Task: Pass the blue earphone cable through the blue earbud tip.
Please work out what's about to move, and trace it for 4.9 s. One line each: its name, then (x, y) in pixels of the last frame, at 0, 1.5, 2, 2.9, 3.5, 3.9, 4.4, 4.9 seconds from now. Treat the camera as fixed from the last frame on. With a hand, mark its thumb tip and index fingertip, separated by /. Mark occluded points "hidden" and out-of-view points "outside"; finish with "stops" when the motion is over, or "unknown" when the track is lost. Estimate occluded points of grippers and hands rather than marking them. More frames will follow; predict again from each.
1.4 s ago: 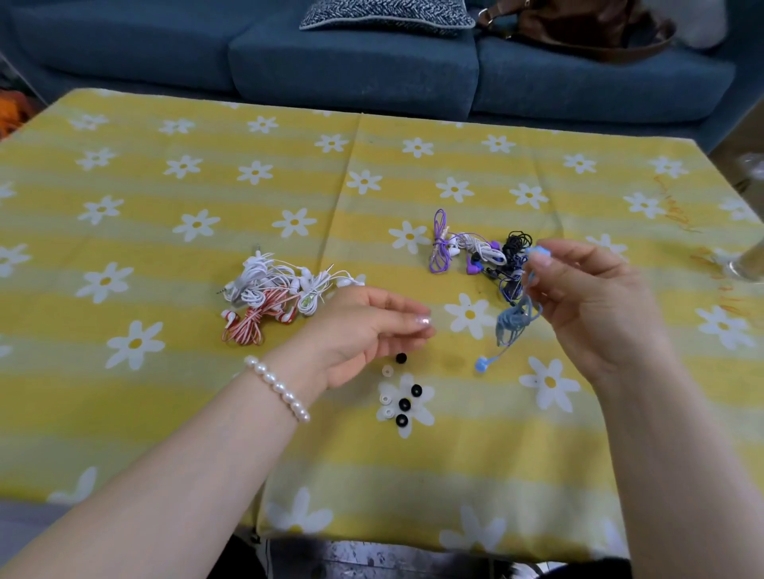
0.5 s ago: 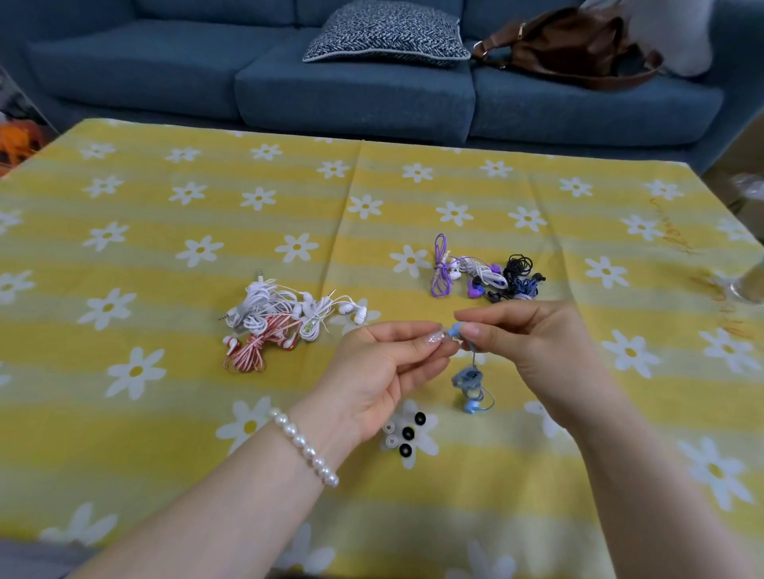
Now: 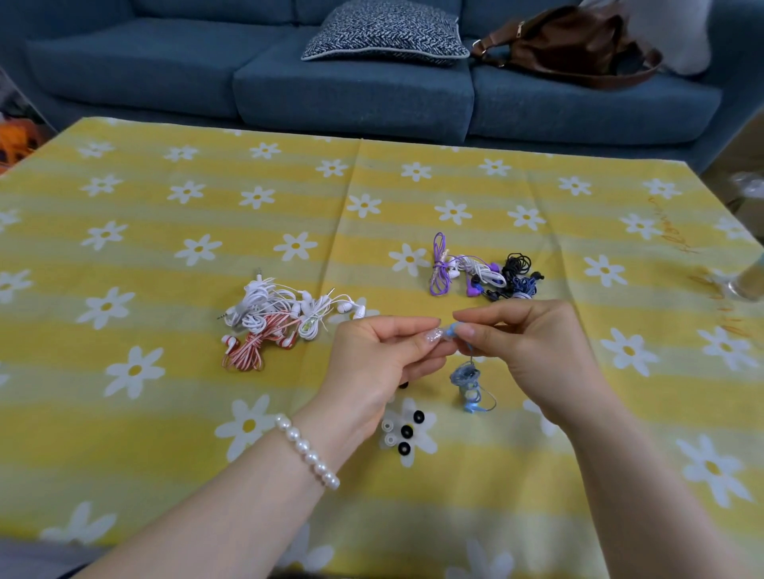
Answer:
light blue earphones: (467, 377) (453, 374) (454, 375) (452, 371) (448, 371) (451, 368) (446, 371) (457, 363)
translucent earbud tip: (444, 333) (446, 314) (444, 317) hidden hidden (446, 310) (451, 309) (457, 303)
left hand: (438, 337)/(443, 324) (439, 316)/(441, 302) (439, 321)/(439, 309) (443, 326)/(463, 306) (444, 312)/(457, 308) (443, 307)/(452, 312) (446, 313)/(455, 309) (436, 296)/(454, 304)
right hand: (452, 329)/(453, 316) (465, 314)/(459, 306) (454, 316)/(452, 307) (454, 312)/(456, 306) (452, 313)/(453, 304) (454, 311)/(452, 297) (452, 314)/(458, 300) (466, 305)/(465, 287)

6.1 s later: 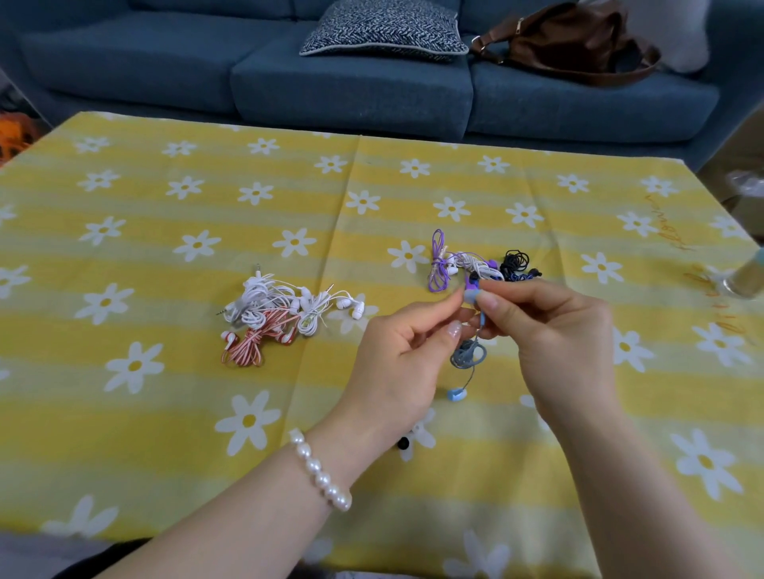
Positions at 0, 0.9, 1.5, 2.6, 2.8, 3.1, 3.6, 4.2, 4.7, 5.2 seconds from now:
light blue earphones: (467, 353) (466, 362) (502, 340) (517, 302) (513, 303) (510, 304) (499, 307) (492, 310) (448, 325) (364, 275)
translucent earbud tip: (469, 295) (466, 302) (529, 258) (555, 251) (549, 254) (545, 255) (532, 259) (525, 260) (464, 286) hidden
left hand: (457, 325)/(467, 275) (455, 327)/(481, 296) (459, 365)/(474, 339) (479, 379)/(486, 366) (469, 370)/(474, 370) (452, 353)/(467, 355) (444, 354)/(459, 356) (434, 355)/(452, 350) (436, 338)/(460, 356) (382, 281)/(394, 294)
right hand: (476, 296)/(479, 285) (468, 302)/(469, 292) (552, 274)/(535, 267) (562, 259)/(554, 254) (558, 262)/(550, 257) (551, 261)/(546, 260) (541, 267)/(534, 265) (539, 268)/(522, 260) (462, 297)/(475, 286) (408, 350)/(407, 325)

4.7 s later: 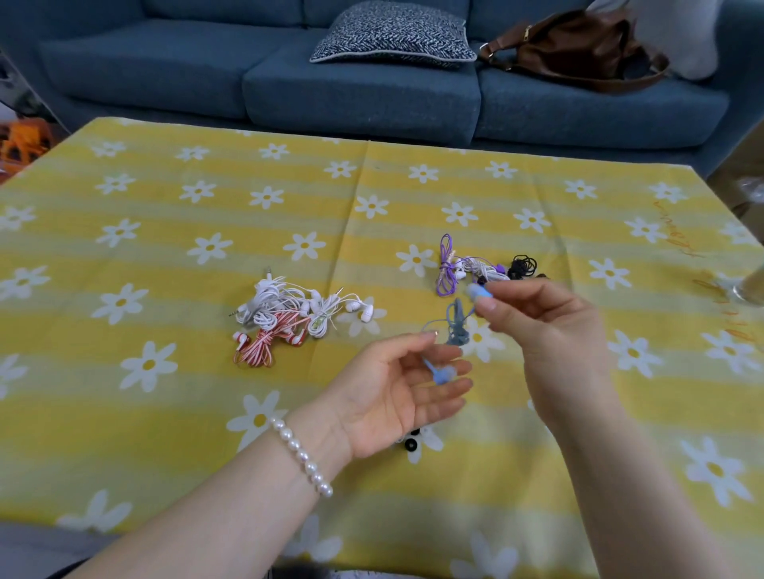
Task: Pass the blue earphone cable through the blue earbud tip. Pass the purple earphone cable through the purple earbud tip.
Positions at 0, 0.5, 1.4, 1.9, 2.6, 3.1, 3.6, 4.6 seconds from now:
light blue earphones: (458, 328) (376, 279) (292, 271) (308, 282) stops
purple earphones: (446, 266) (446, 266) (446, 266) (446, 266) (442, 261) (505, 265) (489, 328) (485, 388)
left hand: (446, 341)/(469, 359) (393, 284)/(404, 298) (354, 295)/(356, 287) (409, 319)/(390, 348) (403, 293)/(412, 257) (461, 345)/(487, 338) (436, 322)/(456, 333) (474, 335)/(489, 362)
right hand: (472, 301)/(484, 290) (418, 353)/(418, 327) (459, 323)/(457, 293) (434, 310)/(445, 285) (556, 261)/(496, 253) (598, 290)/(547, 272) (531, 317)/(514, 323) (467, 346)/(456, 332)

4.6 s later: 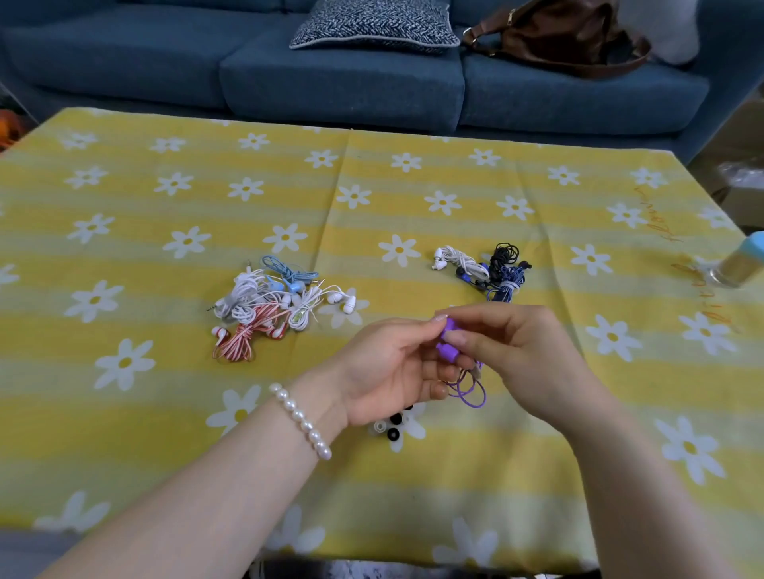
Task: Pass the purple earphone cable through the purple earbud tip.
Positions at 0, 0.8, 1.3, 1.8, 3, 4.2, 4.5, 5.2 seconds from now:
purple earphones: (461, 376) (490, 363) (481, 378) (477, 387) (454, 381) (447, 376) (453, 382) (456, 370)
translucent earbud tip: (378, 385) (378, 385) (378, 385) (378, 387) (441, 318) (443, 312) (447, 309) (458, 301)
left hand: (451, 323)/(466, 349) (385, 342)/(392, 328) (376, 397)/(380, 377) (382, 396)/(381, 376) (439, 329)/(441, 319) (438, 323)/(456, 316) (442, 323)/(461, 313) (450, 321)/(471, 301)
right hand: (445, 334)/(432, 321) (503, 292)/(512, 284) (481, 315)/(492, 311) (458, 346)/(465, 339) (451, 324)/(443, 306) (457, 326)/(458, 305) (452, 318)/(460, 306) (456, 311)/(465, 294)

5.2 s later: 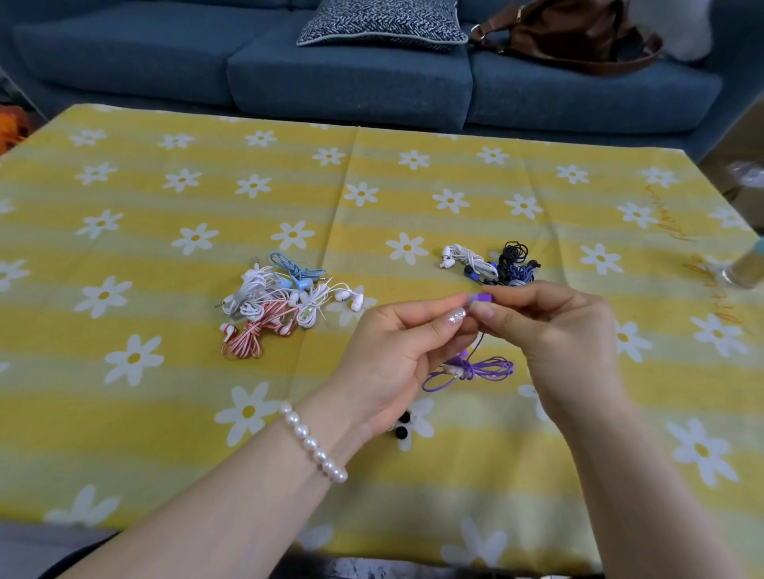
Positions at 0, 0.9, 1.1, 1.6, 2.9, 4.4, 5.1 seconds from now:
translucent earbud tip: (470, 300) (465, 294) (463, 293) (466, 293) (460, 304) (469, 284) (475, 287)
left hand: (461, 319)/(483, 299) (457, 308)/(477, 295) (455, 307)/(474, 290) (458, 310)/(474, 292) (459, 308)/(474, 310) (463, 291)/(485, 286) (471, 298)/(492, 286)

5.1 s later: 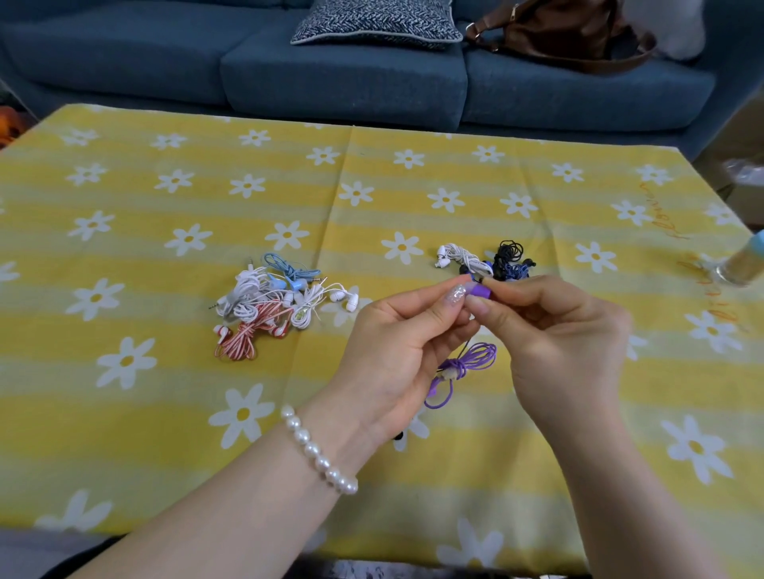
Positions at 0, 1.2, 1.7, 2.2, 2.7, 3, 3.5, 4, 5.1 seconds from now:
purple earphones: (461, 364) (465, 385) (465, 392) (464, 369) (501, 361) (529, 333) (451, 389) (448, 387) (466, 363)
translucent earbud tip: (468, 286) (466, 296) (466, 297) (469, 282) (572, 238) (622, 237) hidden hidden hidden
left hand: (464, 298)/(486, 286) (460, 306)/(480, 303) (469, 302)/(480, 307) (459, 290)/(481, 300) (450, 393)/(484, 382) (441, 385)/(457, 386) (409, 339)/(425, 318) (439, 350)/(447, 338) (420, 415)/(419, 409)
right hand: (461, 299)/(476, 290) (476, 311)/(474, 289) (480, 310)/(473, 290) (487, 292)/(474, 277) (598, 258)/(570, 240) (622, 246)/(621, 238) (472, 366)/(476, 353) (463, 343)/(461, 340) (492, 289)/(493, 289)

